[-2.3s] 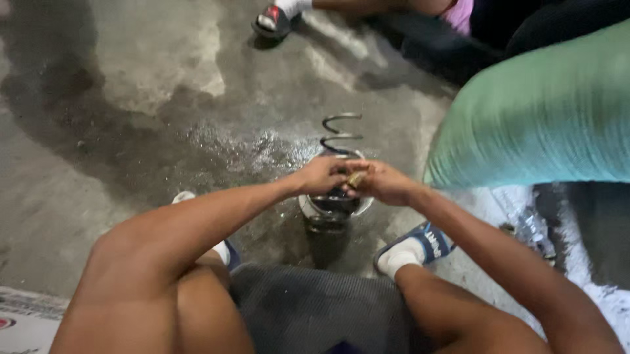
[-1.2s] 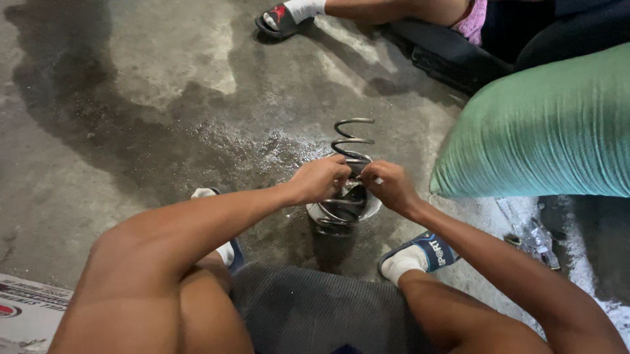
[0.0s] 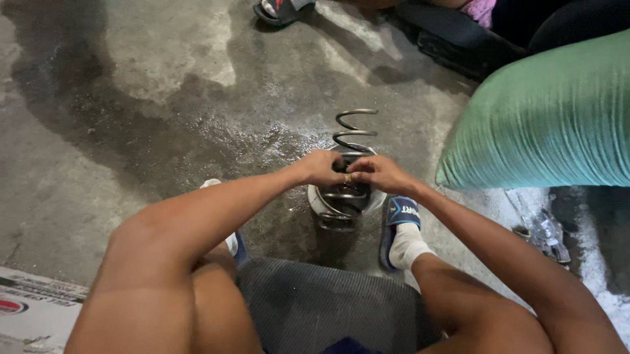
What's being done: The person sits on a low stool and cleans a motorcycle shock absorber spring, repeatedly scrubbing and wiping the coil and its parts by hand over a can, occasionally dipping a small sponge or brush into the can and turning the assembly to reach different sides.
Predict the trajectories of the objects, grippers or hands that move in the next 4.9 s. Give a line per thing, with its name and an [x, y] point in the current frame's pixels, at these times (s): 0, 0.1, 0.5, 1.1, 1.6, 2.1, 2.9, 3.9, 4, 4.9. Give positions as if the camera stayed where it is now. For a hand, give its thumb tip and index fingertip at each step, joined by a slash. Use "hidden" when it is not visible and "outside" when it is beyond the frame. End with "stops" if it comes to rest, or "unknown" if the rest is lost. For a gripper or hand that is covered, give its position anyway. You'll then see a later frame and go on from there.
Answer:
small yellowish scrubbing pad: [348, 177] [348, 174] [350, 174] [355, 175] hidden hidden [350, 169] [344, 168] [345, 168] [367, 172]
left hand: [349, 181]/[339, 171] [352, 179]/[344, 174] [348, 179]/[341, 177] [352, 179]/[349, 175] [353, 180]/[348, 174] [331, 167]/[336, 162] [348, 168]/[353, 162] [344, 170]/[347, 171] [345, 170]/[348, 172] [369, 176]/[351, 174]
right hand: [352, 177]/[348, 173] [350, 177]/[347, 176] [351, 176]/[346, 176] [352, 163]/[343, 170] [352, 159]/[343, 172] [351, 189]/[353, 179] [366, 181]/[372, 180] [362, 180]/[370, 181] [362, 180]/[369, 180] [371, 184]/[369, 181]

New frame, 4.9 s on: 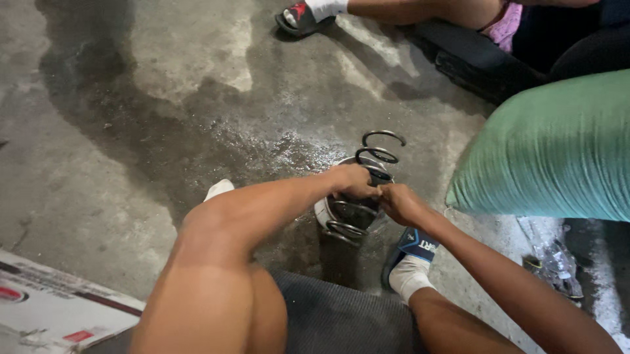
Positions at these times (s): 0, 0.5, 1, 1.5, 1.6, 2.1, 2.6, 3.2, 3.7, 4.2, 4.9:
small yellowish scrubbing pad: [378, 190] [373, 186] [374, 186] [375, 187] [370, 186] [364, 189] [361, 189] [362, 190] [360, 188] [357, 187] [368, 189]
left hand: [380, 195]/[361, 190] [378, 193]/[365, 198] [379, 201]/[373, 197] [378, 191]/[364, 189] [373, 191]/[360, 191] [365, 192]/[356, 197] [363, 192]/[351, 197] [363, 194]/[350, 198] [364, 199]/[349, 195] [360, 190]/[355, 200] [367, 192]/[357, 195]

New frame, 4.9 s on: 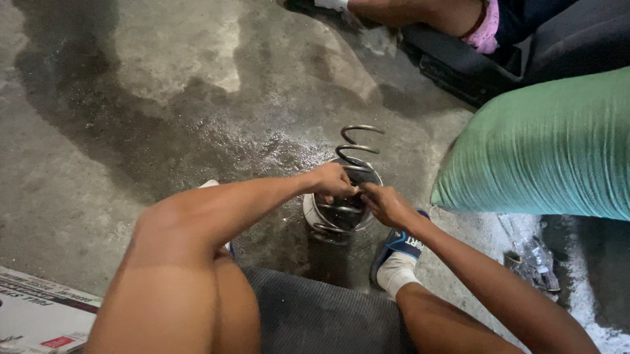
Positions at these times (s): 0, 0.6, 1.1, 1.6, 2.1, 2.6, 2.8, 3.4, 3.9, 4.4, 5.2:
right hand: [364, 196]/[361, 188] [359, 199]/[360, 191] [360, 203]/[361, 190] [361, 203]/[360, 186] [362, 204]/[360, 185] [363, 204]/[357, 182] [363, 205]/[359, 184] [365, 205]/[366, 183] [367, 205]/[363, 182] [398, 173]/[400, 158] [359, 132]/[367, 128]

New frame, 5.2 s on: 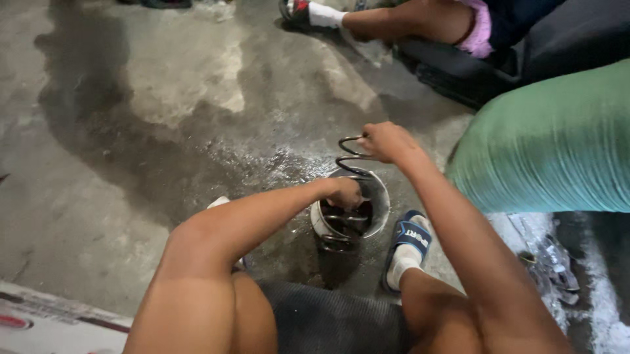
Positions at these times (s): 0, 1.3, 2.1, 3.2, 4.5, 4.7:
left hand: [359, 209]/[350, 206] [359, 201]/[358, 199] [361, 202]/[352, 204] [350, 213]/[352, 205] [373, 204]/[356, 201] [371, 209]/[354, 215]
right hand: [361, 143]/[368, 138] [356, 145]/[360, 137] [352, 147]/[357, 135] [350, 153]/[355, 139] [351, 165]/[355, 137] [355, 166]/[356, 139]

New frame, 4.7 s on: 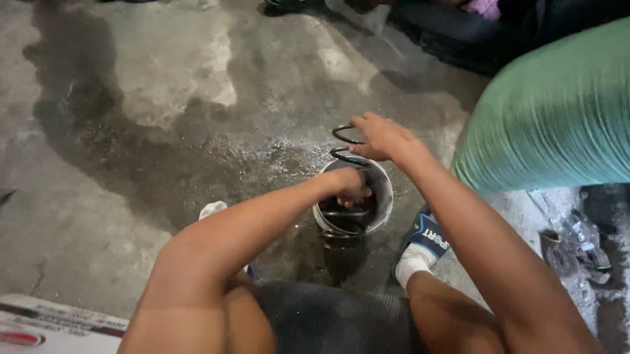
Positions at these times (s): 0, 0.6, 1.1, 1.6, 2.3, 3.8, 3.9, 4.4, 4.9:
left hand: [375, 196]/[358, 203] [359, 199]/[354, 195] [361, 202]/[346, 202] [361, 199]/[348, 198] [335, 198]/[333, 195] [369, 209]/[367, 207] [370, 217]/[367, 215] [381, 122]/[385, 114] [363, 100]/[355, 109]
right hand: [354, 152]/[353, 123] [352, 153]/[354, 124] [352, 156]/[356, 128] [351, 153]/[356, 127] [351, 153]/[351, 121] [428, 224]/[422, 211] [425, 218]/[419, 205] [388, 158]/[391, 141] [373, 119]/[365, 120]

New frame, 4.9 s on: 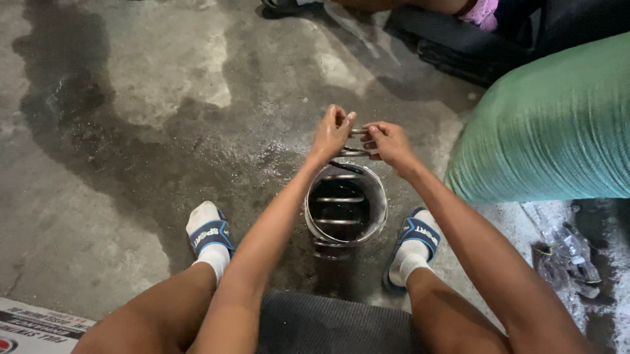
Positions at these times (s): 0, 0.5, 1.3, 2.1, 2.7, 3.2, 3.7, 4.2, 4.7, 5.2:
left hand: [358, 108]/[349, 116] [352, 132]/[356, 127] [363, 134]/[353, 115] [366, 134]/[357, 128] [361, 130]/[356, 125] [355, 134]/[357, 119] [350, 134]/[356, 112] [349, 135]/[353, 111] [349, 134]/[354, 112] [348, 129]/[351, 113]
right hand: [368, 127]/[360, 128] [372, 130]/[364, 132] [359, 131]/[357, 132] [366, 130]/[355, 129] [355, 123]/[355, 129] [358, 128]/[357, 132] [350, 131]/[361, 135] stops

